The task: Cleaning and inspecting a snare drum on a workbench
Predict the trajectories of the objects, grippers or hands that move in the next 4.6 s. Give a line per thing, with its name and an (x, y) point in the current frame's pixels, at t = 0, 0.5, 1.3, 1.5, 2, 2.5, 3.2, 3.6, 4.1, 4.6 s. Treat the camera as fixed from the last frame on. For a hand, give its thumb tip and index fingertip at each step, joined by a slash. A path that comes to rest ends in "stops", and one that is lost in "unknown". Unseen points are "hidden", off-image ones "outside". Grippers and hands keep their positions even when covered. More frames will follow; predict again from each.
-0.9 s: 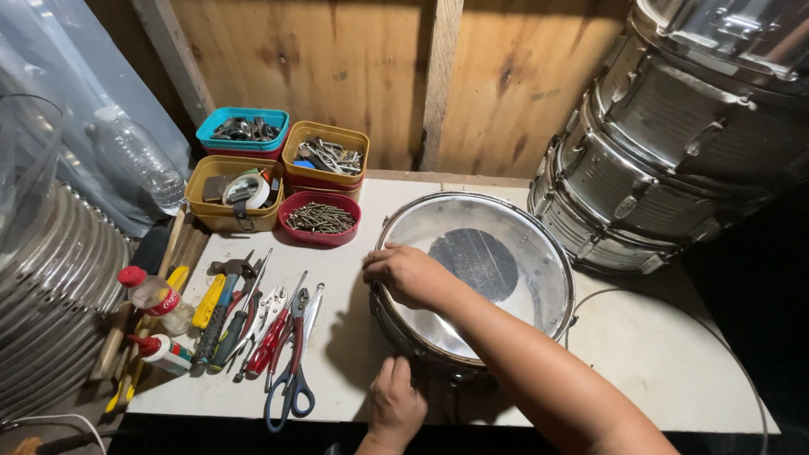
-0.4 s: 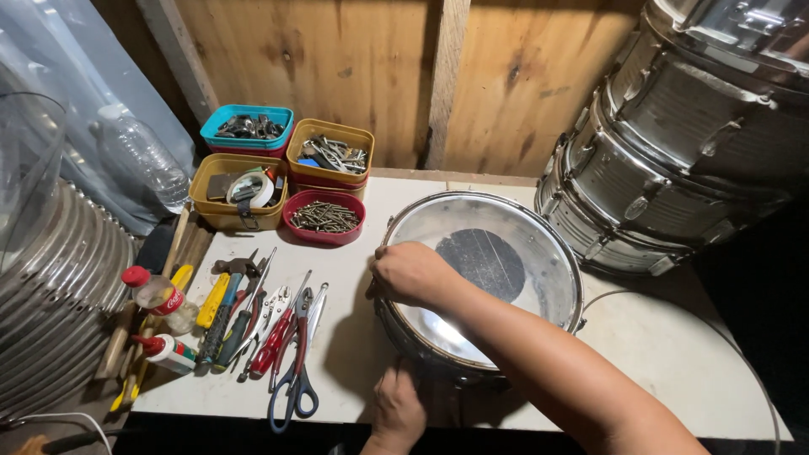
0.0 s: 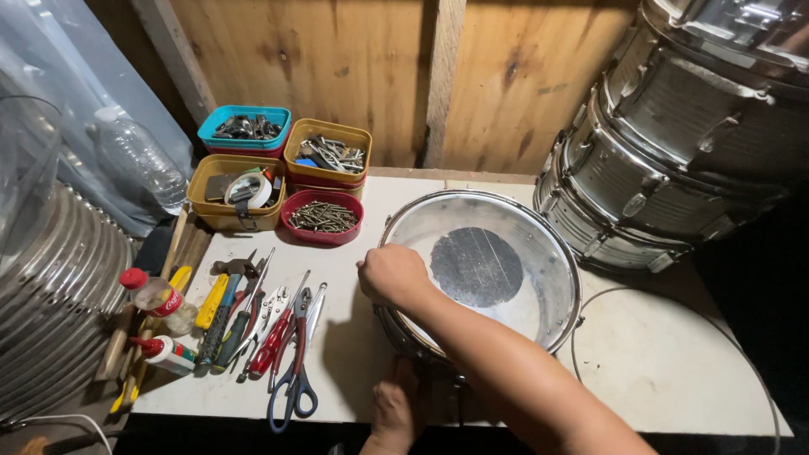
left hand: (396, 386)/(398, 383) (394, 376)/(396, 373) (362, 304)/(357, 293) (334, 295)/(334, 282) (267, 352)/(261, 348) (368, 311)/(363, 286) (380, 314)/(379, 299) (406, 359)/(395, 347) (443, 395)/(446, 389) (361, 285)/(361, 266)
right hand: (360, 265)/(380, 277) (365, 254)/(388, 281) (516, 297)/(518, 283) (475, 294)/(476, 263) (462, 290)/(465, 258) (557, 422)/(538, 417) (518, 410)/(543, 369) (549, 335)/(571, 311) (526, 300)/(532, 275) (484, 364)/(495, 357)

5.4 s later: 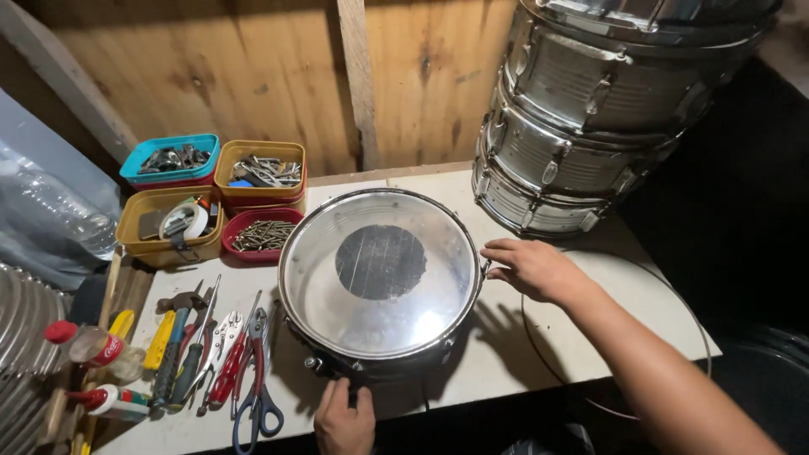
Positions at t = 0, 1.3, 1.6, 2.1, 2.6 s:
snare drum with clear head: (380, 278) (397, 273) stops
right hand: (488, 275)/(482, 253) (492, 237)/(514, 245) (498, 228)/(507, 258) (488, 253)/(482, 251) (493, 313)/(482, 313)

